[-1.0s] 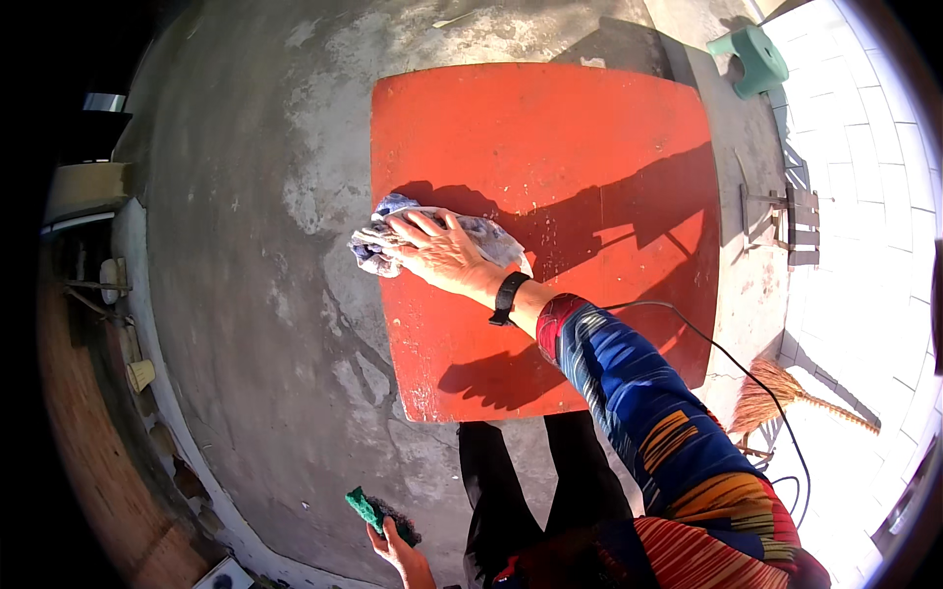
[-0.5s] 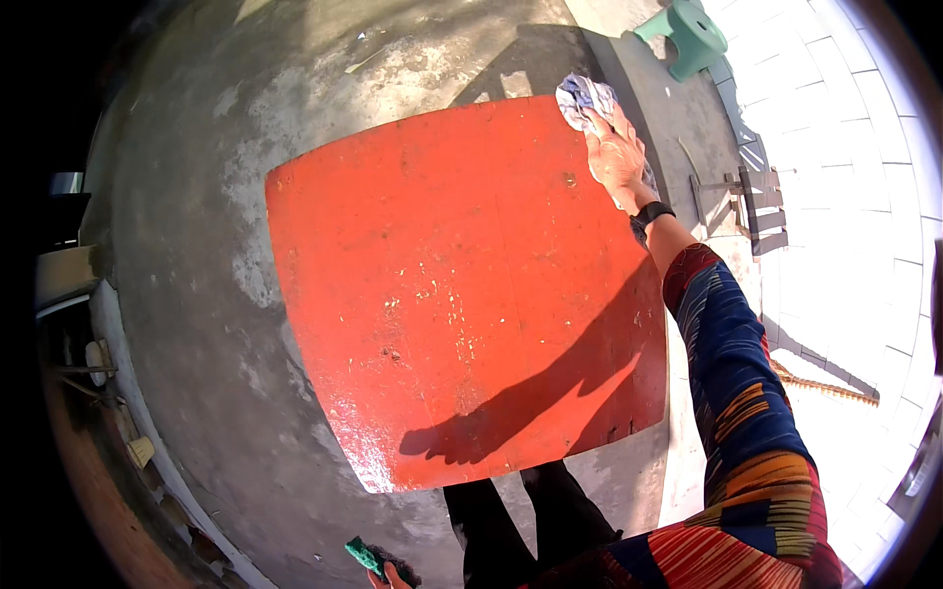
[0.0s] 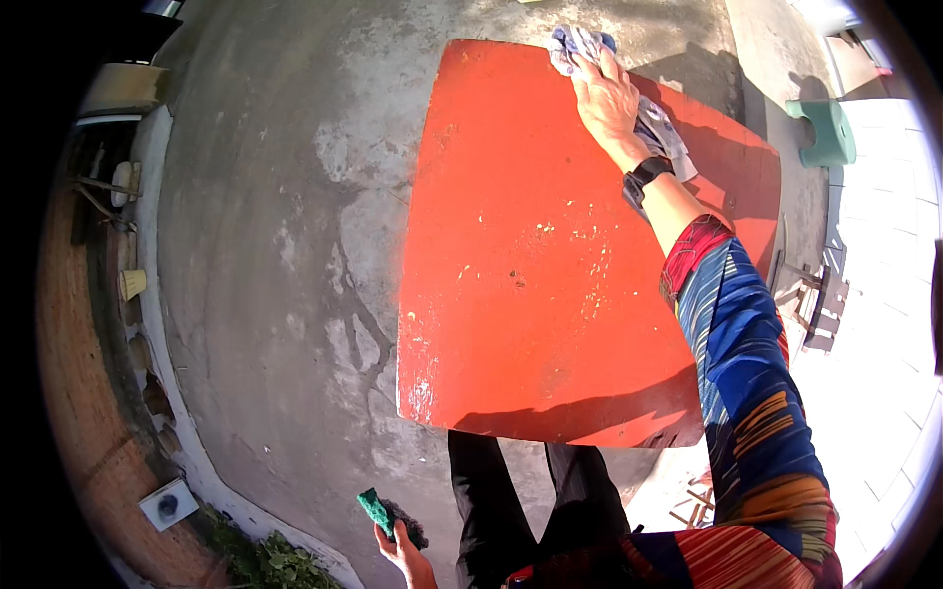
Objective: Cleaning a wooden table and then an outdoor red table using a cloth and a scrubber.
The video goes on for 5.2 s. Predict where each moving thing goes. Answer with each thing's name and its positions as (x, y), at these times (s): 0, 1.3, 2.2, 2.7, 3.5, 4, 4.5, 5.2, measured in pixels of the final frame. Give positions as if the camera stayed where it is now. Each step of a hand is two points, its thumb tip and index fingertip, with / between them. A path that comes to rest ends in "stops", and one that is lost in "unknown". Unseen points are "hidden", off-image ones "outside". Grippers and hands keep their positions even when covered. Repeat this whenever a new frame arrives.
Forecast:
blue and white cloth: (611, 85) (756, 169) (552, 384) (749, 154) (702, 379) (454, 374) (711, 393) (395, 439)
green scouring pad with steel wool scrubber: (389, 517) (361, 497) (347, 477) (369, 485) (311, 473) (300, 467) (301, 478) (297, 457)
left hand: (394, 508)/(378, 498) (370, 495)/(356, 483) (350, 489)/(335, 478) (385, 485)/(370, 473) (323, 477)/(311, 461) (299, 473)/(292, 461) (315, 478)/(305, 464) (302, 471)/(291, 451)
right hand: (573, 62)/(572, 36) (745, 136)/(748, 111) (546, 400)/(542, 397) (753, 149)/(760, 130) (675, 383)/(695, 372) (422, 391)/(418, 384) (697, 405)/(717, 406) (401, 428)/(394, 412)

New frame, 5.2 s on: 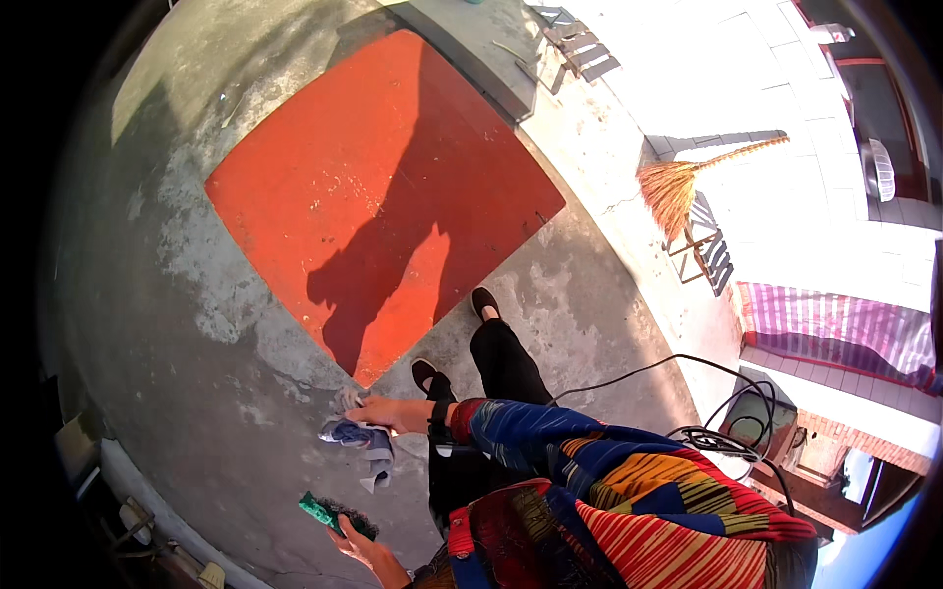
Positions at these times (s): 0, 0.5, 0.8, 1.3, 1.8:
blue and white cloth: (361, 437) (626, 350) (714, 402) (797, 372) (806, 334)
green scouring pad with steel wool scrubber: (334, 517) (432, 381) (643, 358) (753, 303) (789, 311)
left hand: (340, 520)/(332, 519) (448, 412)/(431, 390) (655, 359)/(645, 339) (755, 309)/(753, 303) (791, 317)/(786, 310)
right hand: (348, 423)/(346, 423) (642, 353)/(630, 343) (729, 389)/(719, 385) (802, 379)/(795, 373) (807, 332)/(809, 321)

